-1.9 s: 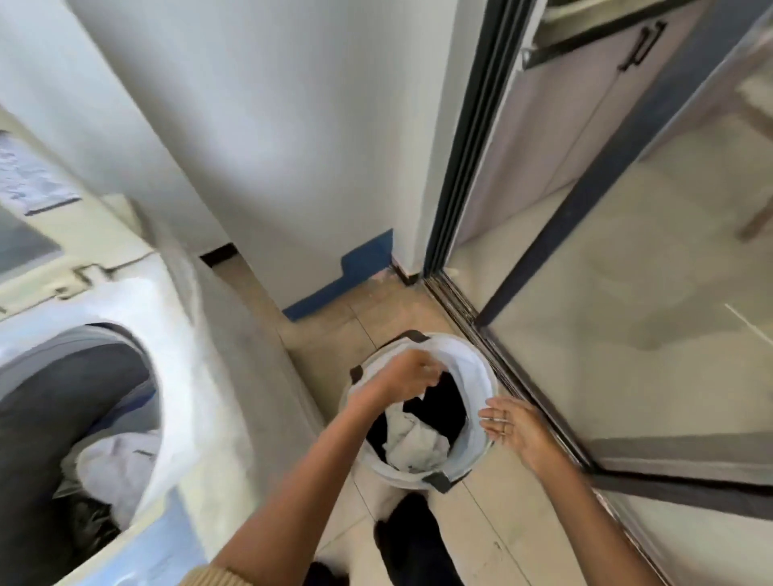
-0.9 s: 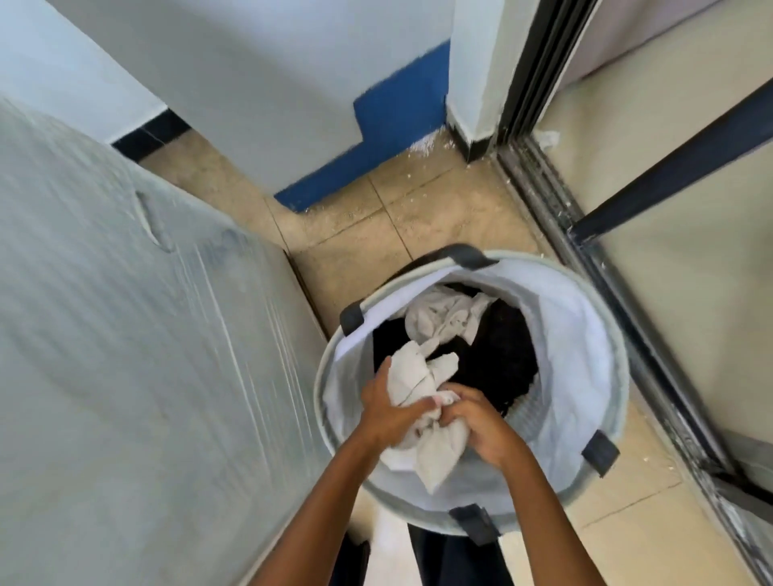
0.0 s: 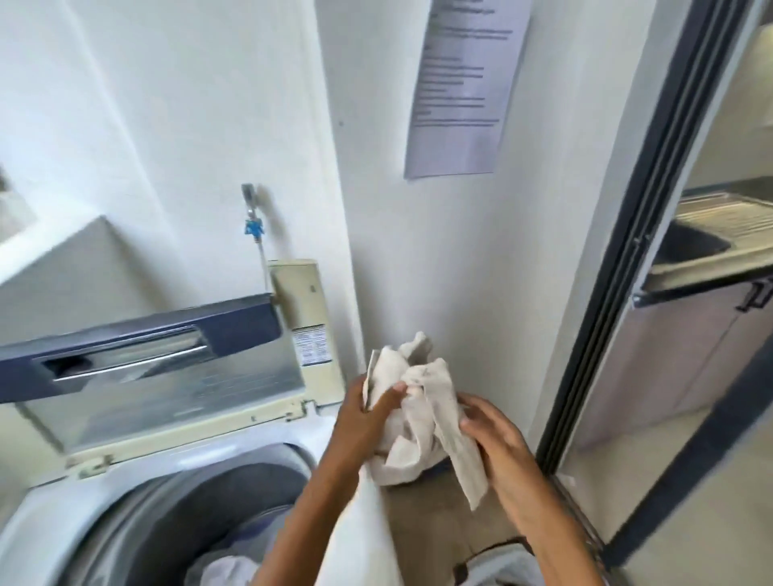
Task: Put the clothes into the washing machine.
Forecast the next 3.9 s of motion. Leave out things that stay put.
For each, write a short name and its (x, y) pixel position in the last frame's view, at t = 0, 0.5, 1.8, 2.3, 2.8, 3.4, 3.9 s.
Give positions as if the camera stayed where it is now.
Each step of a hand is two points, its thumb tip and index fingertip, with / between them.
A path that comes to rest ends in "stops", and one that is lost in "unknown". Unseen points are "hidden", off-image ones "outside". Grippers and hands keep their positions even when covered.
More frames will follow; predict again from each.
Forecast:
cream cloth garment: (417, 417) (197, 517) (170, 573) (206, 518) outside stops
left hand: (405, 381)/(392, 373) (115, 497)/(152, 483) (44, 497)/(55, 511) (145, 532)/(134, 558) (297, 471)/(315, 468) outside outside
right hand: (456, 422)/(444, 401) (226, 480)/(231, 445) (259, 444)/(232, 430) (251, 537)/(245, 510) (431, 494)/(414, 488) outside outside

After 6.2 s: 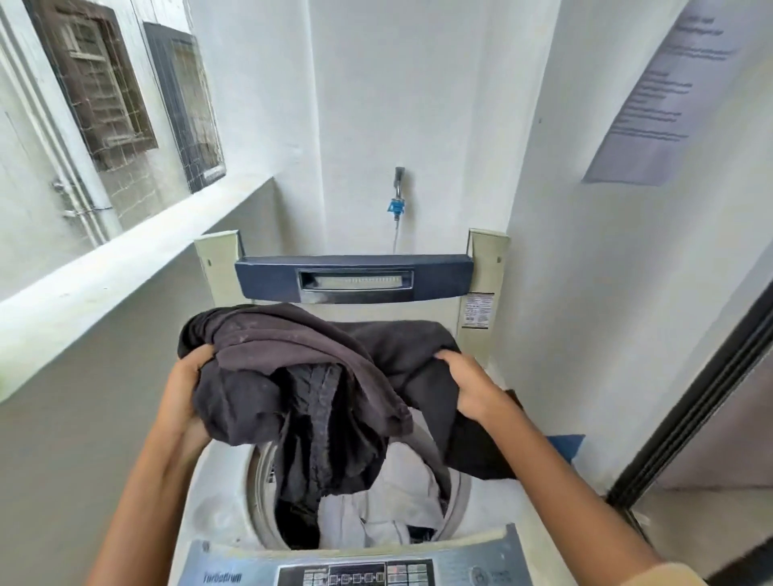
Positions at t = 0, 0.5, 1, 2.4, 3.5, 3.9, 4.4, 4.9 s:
black trousers: (332, 387) (344, 411) (355, 435) (393, 395) (355, 511) stops
right hand: (428, 355)/(421, 354) (374, 435)/(369, 433) (413, 372)/(407, 373) (500, 202)/(493, 190) (505, 433)/(493, 431) (738, 564)/(728, 560) outside outside

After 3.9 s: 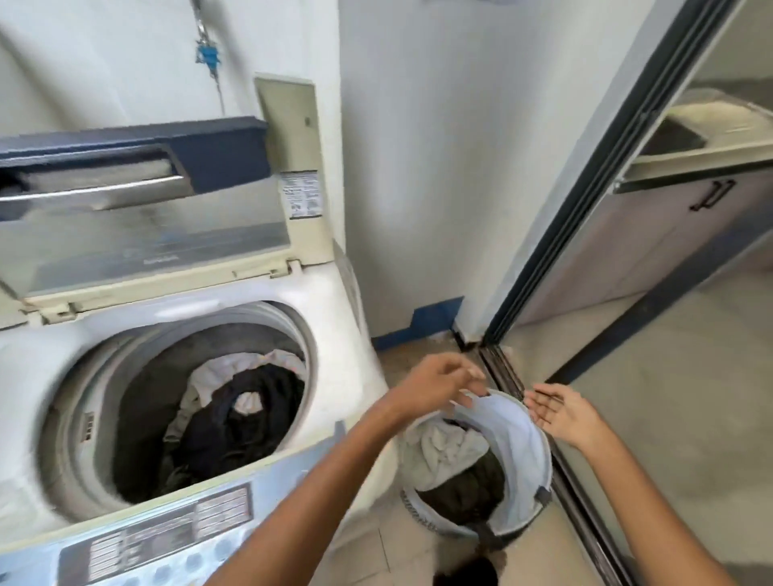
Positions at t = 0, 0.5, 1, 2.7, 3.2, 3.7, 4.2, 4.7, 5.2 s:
white T-shirt: (447, 449) (447, 449) (451, 445) hidden (186, 333) (204, 334) (208, 367) (196, 341) (177, 337)
left hand: (468, 369)/(483, 378) (499, 425)/(511, 429) (448, 457)/(439, 451) unknown
right hand: (540, 391)/(533, 392) (529, 443)/(526, 443) (464, 458)/(467, 445) unknown

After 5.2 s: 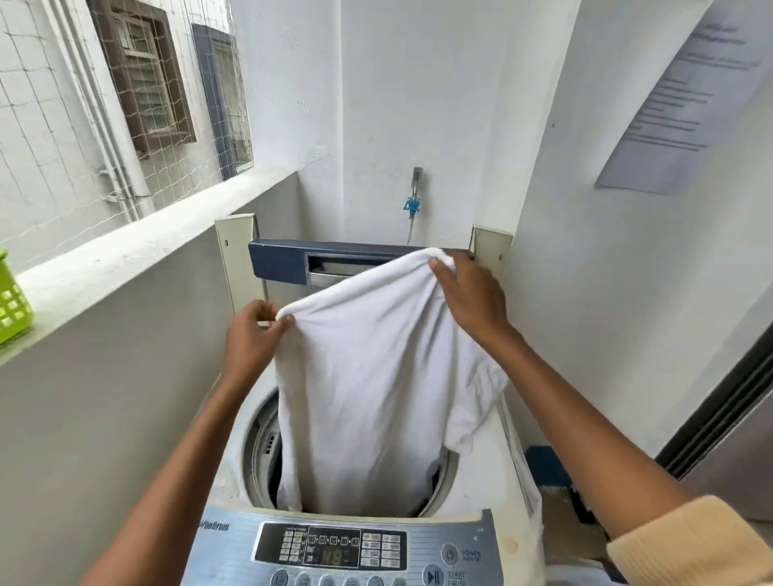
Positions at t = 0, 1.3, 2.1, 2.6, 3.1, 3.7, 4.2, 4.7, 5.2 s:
white T-shirt: (374, 387) (334, 483) stops
olive brown shorts: hidden outside outside outside outside (566, 455) (426, 436) (353, 389) (377, 428)
left hand: (289, 316)/(284, 317) (644, 494)/(640, 504) outside outside (627, 568)/(629, 553) (565, 411)/(569, 406) (405, 363)/(437, 373) (325, 398)/(335, 345) (272, 345)/(295, 318)
right hand: (436, 255)/(443, 259) (682, 540)/(674, 535) outside outside outside/(692, 572) (704, 522)/(700, 460) (469, 443)/(467, 388) (371, 419)/(384, 347) (452, 352)/(431, 352)

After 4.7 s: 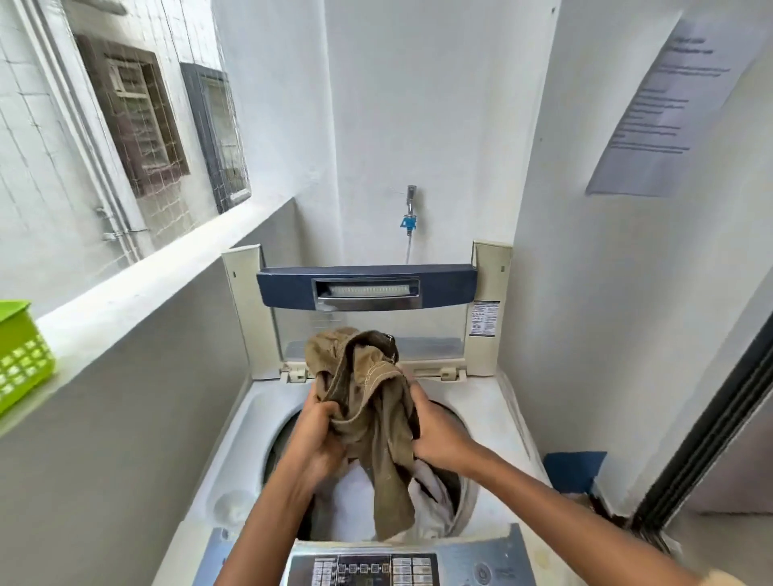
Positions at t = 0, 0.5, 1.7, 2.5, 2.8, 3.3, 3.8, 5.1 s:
olive brown shorts: (368, 411) (392, 448) (369, 470) (407, 506) stops
white short-sleeved shirt: outside outside outside outside outside outside outside (680, 502)
left hand: (345, 423)/(350, 368) (288, 374)/(308, 344) (310, 391)/(311, 393) (542, 462)/(559, 469) (666, 552)/(650, 541) outside outside (705, 439)/(695, 419)
right hand: (391, 440)/(398, 367) (465, 366)/(443, 368) (450, 402)/(450, 395) (584, 467)/(574, 463) outside outside outside outside/(729, 574)

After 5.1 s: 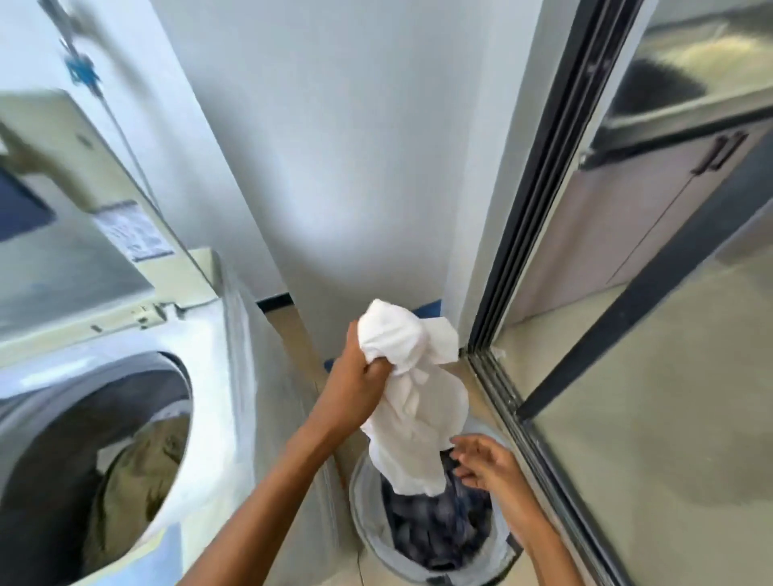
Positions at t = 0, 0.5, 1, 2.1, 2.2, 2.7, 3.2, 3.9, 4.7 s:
white short-sleeved shirt: (408, 393) (221, 426) outside outside outside outside outside outside (52, 482)

